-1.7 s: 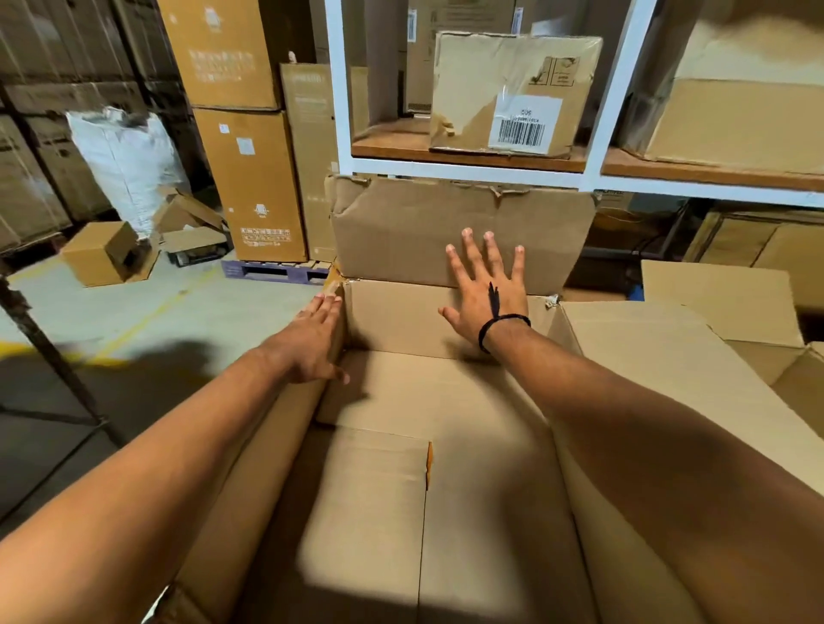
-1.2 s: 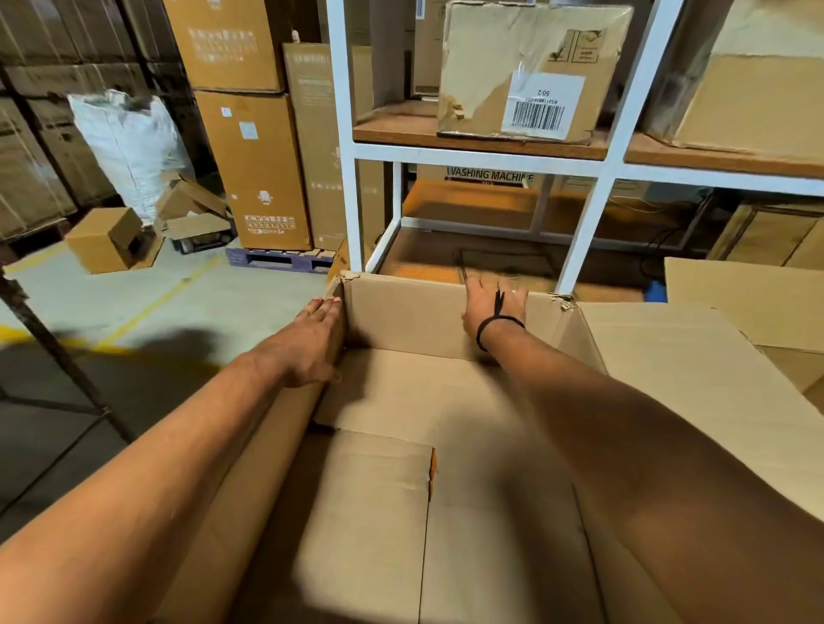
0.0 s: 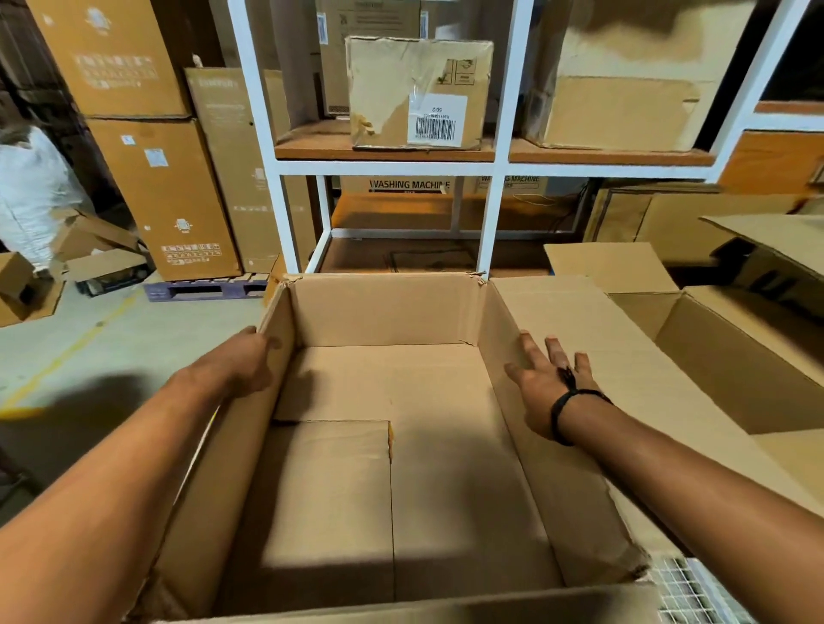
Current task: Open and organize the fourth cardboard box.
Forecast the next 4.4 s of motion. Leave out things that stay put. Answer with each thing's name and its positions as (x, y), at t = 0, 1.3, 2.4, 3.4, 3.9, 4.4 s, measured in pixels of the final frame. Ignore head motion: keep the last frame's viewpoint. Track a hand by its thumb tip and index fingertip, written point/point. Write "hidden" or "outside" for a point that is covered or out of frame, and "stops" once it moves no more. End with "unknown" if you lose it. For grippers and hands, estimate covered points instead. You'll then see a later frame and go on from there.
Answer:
large shallow tan cardboard box: (390, 425) (407, 412) stops
left hand: (257, 373)/(277, 338) (270, 384)/(298, 349) (379, 407)/(383, 363) (581, 518)/(574, 432) outside outside
right hand: (541, 400)/(508, 362) (561, 422)/(532, 372) (530, 389)/(542, 345) (631, 453)/(648, 396) outside outside

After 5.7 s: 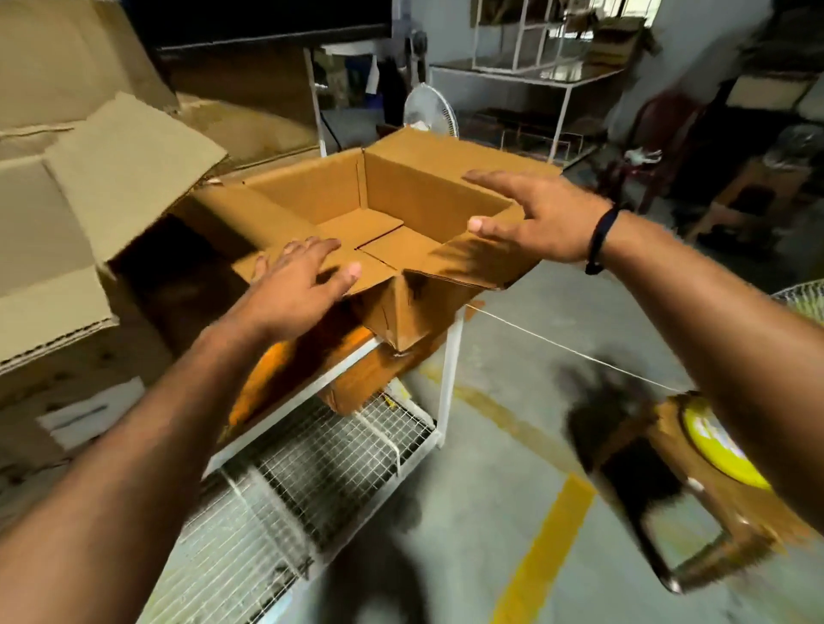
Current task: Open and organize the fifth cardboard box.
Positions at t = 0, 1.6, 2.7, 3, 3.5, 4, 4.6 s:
orange-brown cardboard box: (386, 251) (398, 229) (402, 217) (405, 214) (420, 226) (438, 257) (516, 319)
left hand: (354, 264)/(338, 237) (300, 204)/(253, 197) (298, 166)/(264, 138) (310, 164)/(268, 123) (329, 176)/(285, 128) (334, 198)/(285, 140) (423, 278)/(368, 190)
right hand: (468, 220)/(465, 166) (467, 164)/(452, 150) (474, 139)/(454, 118) (471, 136)/(449, 105) (482, 142)/(456, 102) (522, 165)/(496, 120) (617, 188)/(574, 158)

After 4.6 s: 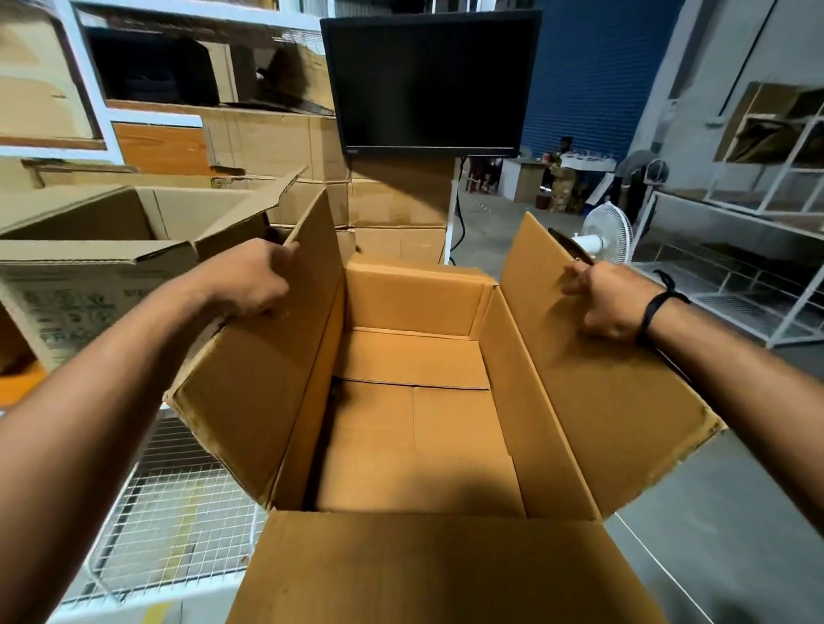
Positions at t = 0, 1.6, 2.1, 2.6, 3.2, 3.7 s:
right hand: (589, 323)/(562, 282) outside unknown

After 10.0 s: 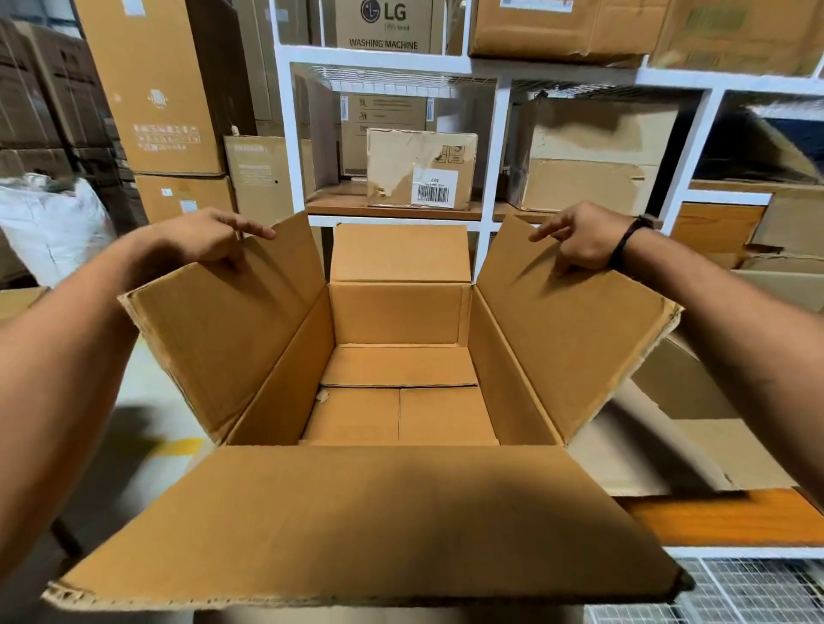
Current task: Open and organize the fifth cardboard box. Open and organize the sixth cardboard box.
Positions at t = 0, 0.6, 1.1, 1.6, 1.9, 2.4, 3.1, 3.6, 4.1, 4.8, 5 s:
orange-brown cardboard box: (399, 386) (396, 401) (399, 403) (398, 405) (400, 407) (397, 408) (626, 304) stops
left hand: (240, 257)/(271, 235) (254, 289)/(307, 263) (267, 317)/(308, 279) (282, 375)/(301, 339) (310, 413)/(307, 363) (326, 403)/(327, 353) (381, 372)/(374, 332) (680, 428)/(662, 364) outside outside outside
right hand: (557, 266)/(530, 234) (558, 327)/(527, 281) (544, 348)/(515, 305) (485, 392)/(476, 332) (498, 400)/(485, 359) (471, 389)/(483, 340) (500, 362)/(518, 315) (691, 396)/(720, 339) outside outside outside

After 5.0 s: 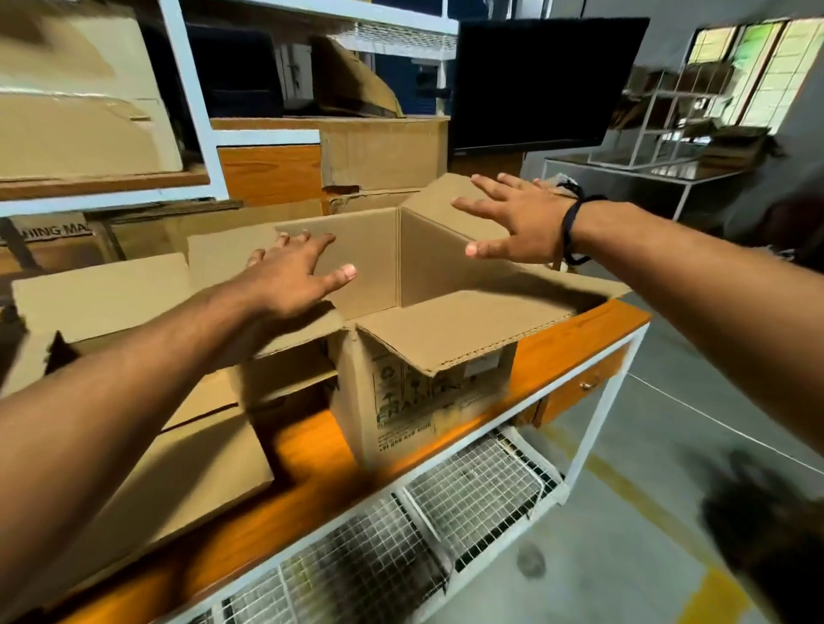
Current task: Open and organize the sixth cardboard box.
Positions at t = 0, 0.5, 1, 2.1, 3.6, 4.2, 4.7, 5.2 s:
deep tan cardboard box printed FRAGILE: (415, 328) (394, 308) (388, 319) (394, 310) (347, 244) outside hidden hidden
left hand: (352, 268)/(332, 229) (345, 259)/(313, 223) (342, 280)/(305, 245) (328, 264)/(319, 246) (27, 80)/outside unknown
right hand: (463, 247)/(454, 193) (449, 239)/(438, 198) (457, 268)/(427, 237) (486, 254)/(450, 225) (537, 146)/(473, 2) (235, 149)/outside unknown

